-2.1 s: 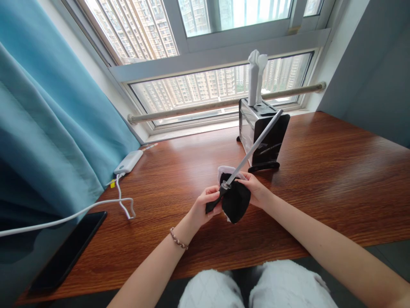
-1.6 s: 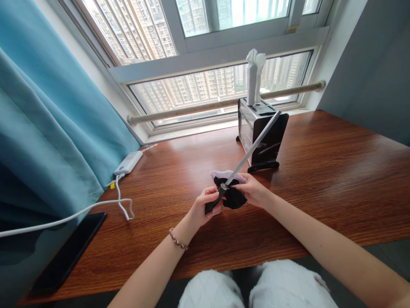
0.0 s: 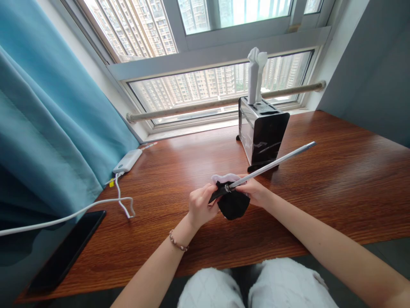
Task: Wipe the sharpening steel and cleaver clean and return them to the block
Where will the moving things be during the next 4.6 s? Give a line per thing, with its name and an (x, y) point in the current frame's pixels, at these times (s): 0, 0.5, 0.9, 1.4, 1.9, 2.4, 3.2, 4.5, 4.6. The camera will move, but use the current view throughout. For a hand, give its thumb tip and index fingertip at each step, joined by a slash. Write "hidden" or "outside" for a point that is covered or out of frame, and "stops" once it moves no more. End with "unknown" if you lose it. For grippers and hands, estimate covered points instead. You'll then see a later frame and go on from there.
sharpening steel with black handle: (250, 176) (251, 178) (248, 176) (244, 169) (238, 167) (246, 175) (239, 167) (243, 169) (243, 168)
left hand: (219, 200)/(221, 191) (223, 197)/(221, 196) (226, 198)/(220, 198) (221, 194)/(225, 200) (217, 191)/(224, 200) (216, 196)/(223, 210) (223, 196)/(225, 200) (222, 193)/(222, 191) (222, 192)/(223, 191)
right hand: (234, 191)/(225, 183) (235, 190)/(228, 186) (235, 187)/(232, 185) (233, 185)/(231, 185) (232, 184)/(229, 182) (233, 193)/(226, 190) (232, 182)/(228, 182) stops

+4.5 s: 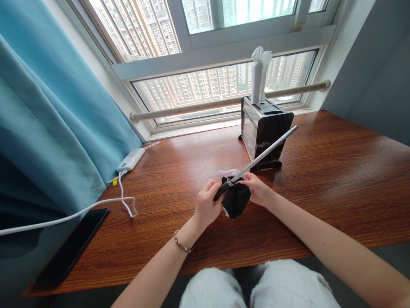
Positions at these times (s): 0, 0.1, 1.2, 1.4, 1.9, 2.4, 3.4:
sharpening steel with black handle: (247, 169) (247, 169) (249, 173) (245, 171) (242, 166) (242, 167) (248, 178)
black and white cloth: (235, 196) (235, 196) (239, 196) (239, 197) (239, 200) (244, 189) (235, 195)
left hand: (225, 193)/(225, 191) (225, 192)/(226, 191) (227, 195)/(230, 205) (224, 194)/(230, 205) (220, 193)/(229, 204) (225, 191)/(227, 202) (217, 189)/(218, 181)
right hand: (236, 184)/(233, 180) (236, 184)/(233, 180) (235, 184)/(230, 181) (237, 186)/(232, 182) (237, 187)/(232, 184) (245, 174)/(240, 175) (238, 185)/(240, 182)

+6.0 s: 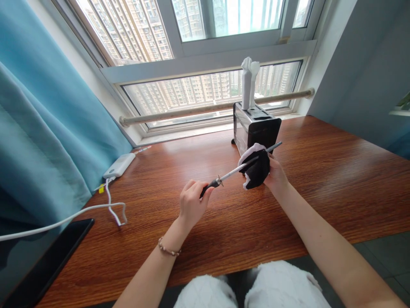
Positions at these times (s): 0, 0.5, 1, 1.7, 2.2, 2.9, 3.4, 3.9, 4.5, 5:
sharpening steel with black handle: (234, 171) (235, 170) (235, 175) (233, 174) (232, 174) (237, 175) (238, 177) stops
black and white cloth: hidden hidden (268, 161) (264, 162) (248, 174) (238, 190) (235, 194) (233, 195) stops
left hand: (211, 190)/(210, 188) (211, 190)/(210, 185) (209, 187)/(207, 203) (208, 185)/(210, 198) (209, 184)/(211, 198) (220, 195)/(216, 193) (220, 196)/(219, 194) (220, 196)/(220, 196) (219, 195)/(220, 191) (220, 197)/(220, 193)

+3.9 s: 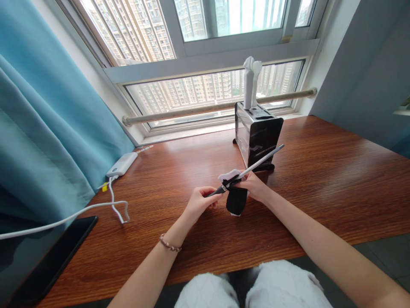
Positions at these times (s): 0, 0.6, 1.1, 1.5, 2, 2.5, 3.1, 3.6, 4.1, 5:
sharpening steel with black handle: (240, 176) (240, 177) (241, 177) (243, 177) (236, 168) (244, 176) (235, 169) (235, 168) (245, 177) (242, 174)

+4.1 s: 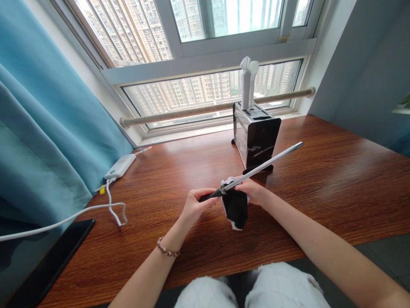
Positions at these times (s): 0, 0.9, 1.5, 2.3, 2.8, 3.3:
sharpening steel with black handle: (243, 178) (240, 175) (251, 190) (234, 172) (240, 177) (239, 179)
black and white cloth: (234, 204) (233, 196) (236, 204) (234, 189) (231, 197) (230, 196)
left hand: (219, 200)/(220, 194) (215, 199)/(222, 204) (224, 205)/(226, 213) (218, 193)/(223, 194) (218, 197)/(220, 192) (216, 195)/(219, 187)
right hand: (231, 192)/(226, 188) (232, 183)/(229, 184) (229, 193)/(227, 193) (235, 176)/(230, 176) (230, 183)/(229, 182) (231, 182)/(234, 183)

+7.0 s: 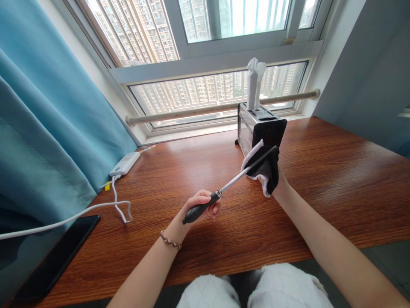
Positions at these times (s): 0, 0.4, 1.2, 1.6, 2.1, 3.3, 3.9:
black and white cloth: hidden (240, 192) (239, 198) (238, 197) (238, 198) (237, 201) (234, 201)
left hand: (210, 199)/(212, 210) (220, 207)/(220, 210) (216, 199)/(216, 216) (219, 202)/(218, 215) (228, 216)/(229, 217) (223, 197)/(223, 200) (208, 186)/(214, 200)

